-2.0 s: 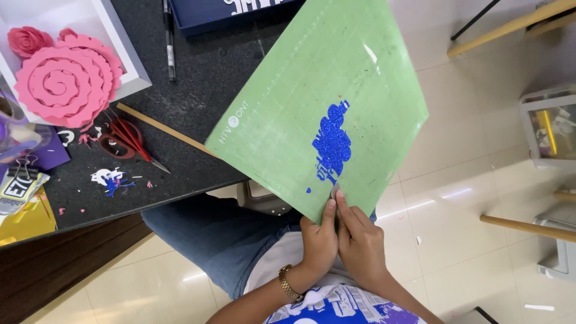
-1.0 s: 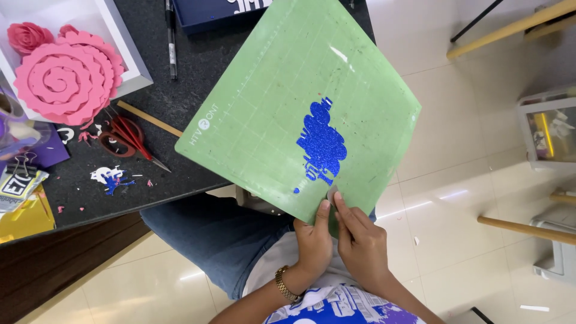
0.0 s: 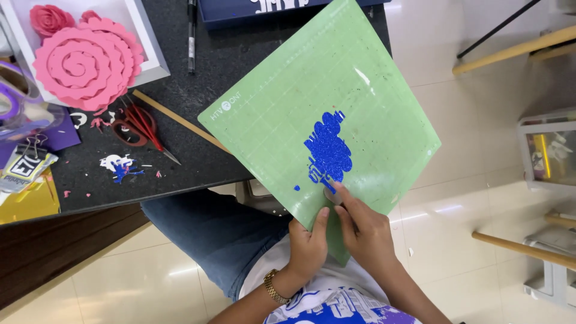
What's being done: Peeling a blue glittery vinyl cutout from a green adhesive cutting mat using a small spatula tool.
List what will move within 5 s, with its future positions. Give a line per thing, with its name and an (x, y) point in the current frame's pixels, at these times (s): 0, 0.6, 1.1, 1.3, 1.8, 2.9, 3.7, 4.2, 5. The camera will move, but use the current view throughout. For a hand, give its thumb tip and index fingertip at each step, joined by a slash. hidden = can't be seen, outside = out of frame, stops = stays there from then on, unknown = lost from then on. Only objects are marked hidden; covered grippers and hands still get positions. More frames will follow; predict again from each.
green cutting mat: (324, 128) (316, 133) (321, 153) (323, 151) (321, 148) (324, 131) (321, 128) (341, 125) (344, 128)
small grey spatula: (335, 201) (347, 162) outside outside outside (352, 206) (363, 213) stops
blue glitter vinyl cutout: (328, 151) (301, 149) (295, 154) (296, 153) (297, 154) (335, 154) (341, 158) (357, 163) (358, 164)
small blue glitter letter: (329, 186) (335, 149) outside outside outside hidden hidden hidden hidden
left hand: (325, 211)/(324, 195) (296, 203)/(292, 190) (282, 201)/(278, 189) (282, 199)/(278, 187) (282, 199)/(280, 185) (334, 213)/(330, 197) (344, 219)/(343, 200) (353, 224)/(352, 200) (356, 227)/(356, 201)
right hand: (341, 210)/(338, 187) (353, 175)/(343, 152) outside outside outside (358, 220)/(351, 195) (362, 227)/(363, 202) stops

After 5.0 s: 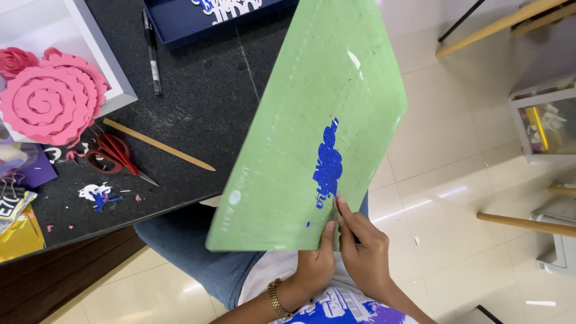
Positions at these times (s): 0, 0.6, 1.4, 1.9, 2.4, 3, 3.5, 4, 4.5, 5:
green cutting mat: (311, 131) (289, 140) (280, 138) (275, 141) (253, 150) (239, 164) (258, 157) (262, 154) (260, 150) (272, 158)
small grey spatula: (338, 211) (339, 199) (354, 202) (333, 214) (336, 237) (331, 239) (335, 229) (332, 229) (322, 227) (306, 227)
blue glitter vinyl cutout: (328, 164) (318, 167) (304, 167) (307, 172) (313, 205) (321, 201) (322, 184) (318, 185) (314, 187) (300, 175)
left hand: (333, 226)/(331, 200) (324, 226)/(318, 202) (308, 227)/(299, 206) (307, 233)/(299, 208) (308, 252)/(309, 230) (314, 254)/(314, 230) (313, 250)/(317, 230) (312, 249)/(315, 228) (307, 249)/(306, 225) (307, 255)/(299, 224)
right hand: (341, 223)/(340, 200) (349, 219)/(337, 197) (355, 211)/(352, 189) (331, 222)/(331, 200) (332, 240)/(341, 230) (331, 244)/(342, 234) (336, 235)/(342, 219) (334, 235)/(333, 214) (327, 234)/(325, 212) (314, 238)/(305, 218)

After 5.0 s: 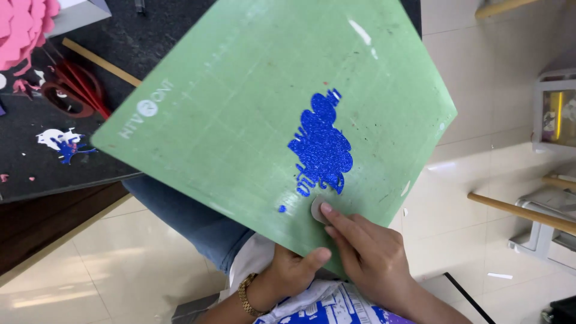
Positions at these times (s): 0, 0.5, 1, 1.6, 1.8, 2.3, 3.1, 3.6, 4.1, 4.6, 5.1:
green cutting mat: (288, 121) (311, 116) (300, 121) (285, 116) (297, 111) (294, 118) (252, 90) (296, 88) (309, 96) (337, 75) (344, 63)
small grey spatula: (325, 217) (322, 219) (329, 214) (323, 219) (328, 220) (329, 219) (343, 211) (358, 204) (367, 192) (399, 177) (353, 171)
blue glitter vinyl cutout: (320, 147) (335, 152) (335, 149) (323, 150) (331, 151) (326, 152) (309, 148) (336, 141) (312, 135) (342, 125) (348, 119)
left hand: (319, 244)/(311, 205) (309, 225)/(309, 199) (316, 226)/(320, 203) (316, 232)/(319, 202) (319, 236)/(317, 203) (306, 224)/(303, 200) (332, 228)/(333, 199) (307, 244)/(312, 213) (274, 223)/(289, 206) (323, 207)/(301, 125) (340, 165)/(304, 93)
right hand: (333, 230)/(326, 207) (329, 231)/(326, 210) (330, 226)/(334, 206) (327, 230)/(331, 208) (330, 227)/(340, 201) (329, 230)/(334, 211) (341, 223)/(345, 202) (353, 215)/(358, 196) (357, 196)/(360, 177) (393, 179)/(395, 157) (351, 175)/(357, 158)

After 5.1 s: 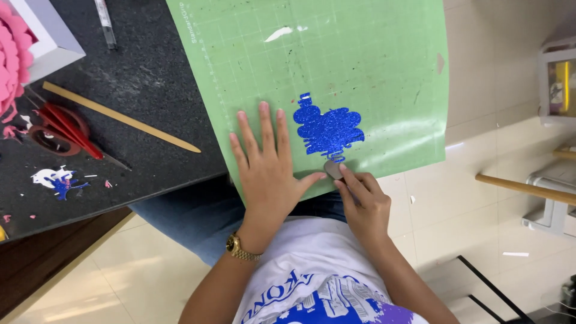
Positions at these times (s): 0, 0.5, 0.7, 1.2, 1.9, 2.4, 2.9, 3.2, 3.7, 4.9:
green cutting mat: (320, 72) (317, 55) stops
small grey spatula: (340, 178) (356, 149) (358, 146) (364, 144) (361, 145) (360, 141) (366, 139) (367, 136) (357, 140) (380, 164)
blue glitter vinyl cutout: (328, 129) (337, 99) (340, 95) stops
left hand: (326, 174)/(279, 109) (349, 148)/(285, 90) (354, 143)/(287, 88) (356, 143)/(286, 90) (355, 143)/(286, 89) (356, 144)/(287, 89) (357, 144)/(287, 89) (355, 145)/(288, 89) (353, 145)/(287, 89) (347, 153)/(292, 87)
right hand: (339, 181)/(343, 165) (356, 154)/(361, 137) (359, 150)/(364, 133) (362, 148)/(367, 131) (363, 149)/(365, 133) (361, 145)/(364, 128) (367, 140)/(371, 123) (368, 137)/(370, 120) (360, 143)/(363, 127) (365, 152)/(373, 168)

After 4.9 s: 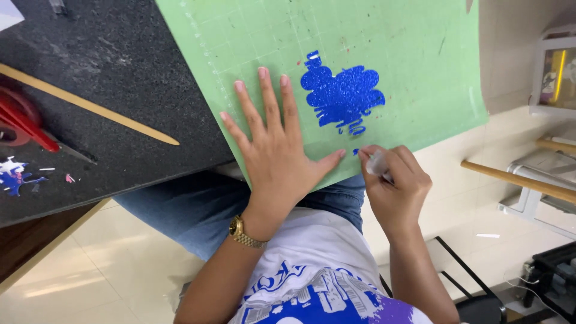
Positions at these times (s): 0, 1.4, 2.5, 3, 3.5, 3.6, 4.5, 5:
green cutting mat: (324, 45) (354, 96) (356, 105) (362, 102) (365, 102) (366, 102) (365, 117) (333, 74)
small grey spatula: (380, 167) (447, 203) (440, 207) (441, 205) (441, 202) (441, 201) (494, 217) (355, 170)
blue glitter vinyl cutout: (343, 95) (322, 108) (304, 104) (308, 104) (311, 102) (312, 103) (313, 116) (295, 95)
left hand: (344, 151)/(287, 76) (280, 115)/(278, 114) outside outside outside outside outside (290, 157)/(276, 99)
right hand: (364, 152)/(372, 170) (464, 179)/(458, 186) (422, 191)/(427, 199) (424, 186)/(427, 195) (425, 185)/(425, 192) (425, 184)/(425, 190) (490, 199)/(529, 194) (357, 186)/(357, 155)

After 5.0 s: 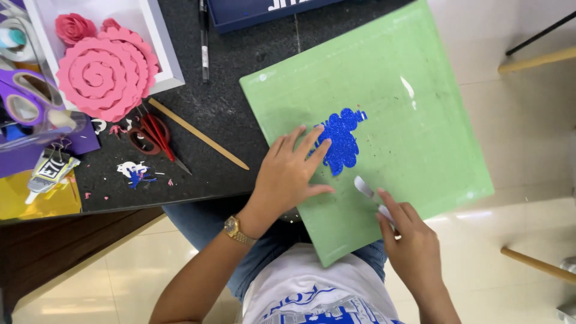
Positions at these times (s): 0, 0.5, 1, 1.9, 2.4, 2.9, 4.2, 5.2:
green cutting mat: (367, 131) (364, 124) (371, 124) (375, 114) (366, 108) (361, 112) stops
small grey spatula: (380, 205) (358, 196) (356, 191) (373, 200) (377, 194) (380, 198) (383, 191) (398, 189)
blue glitter vinyl cutout: (339, 141) (338, 135) (348, 138) (357, 154) (358, 152) (361, 160) stops
left hand: (329, 186)/(326, 142) (333, 166)/(337, 167) (344, 178)/(345, 136) (373, 189)/(344, 150) (376, 198)/(344, 154) (362, 204)/(346, 134) (364, 203)/(342, 135) (371, 207)/(345, 134)
right hand: (380, 219)/(382, 192) (368, 216)/(360, 193) (363, 211)/(357, 186) (379, 223)/(377, 198) (382, 210)/(382, 189) (387, 219)/(383, 193) (386, 203)/(388, 183) (399, 189)/(397, 174)

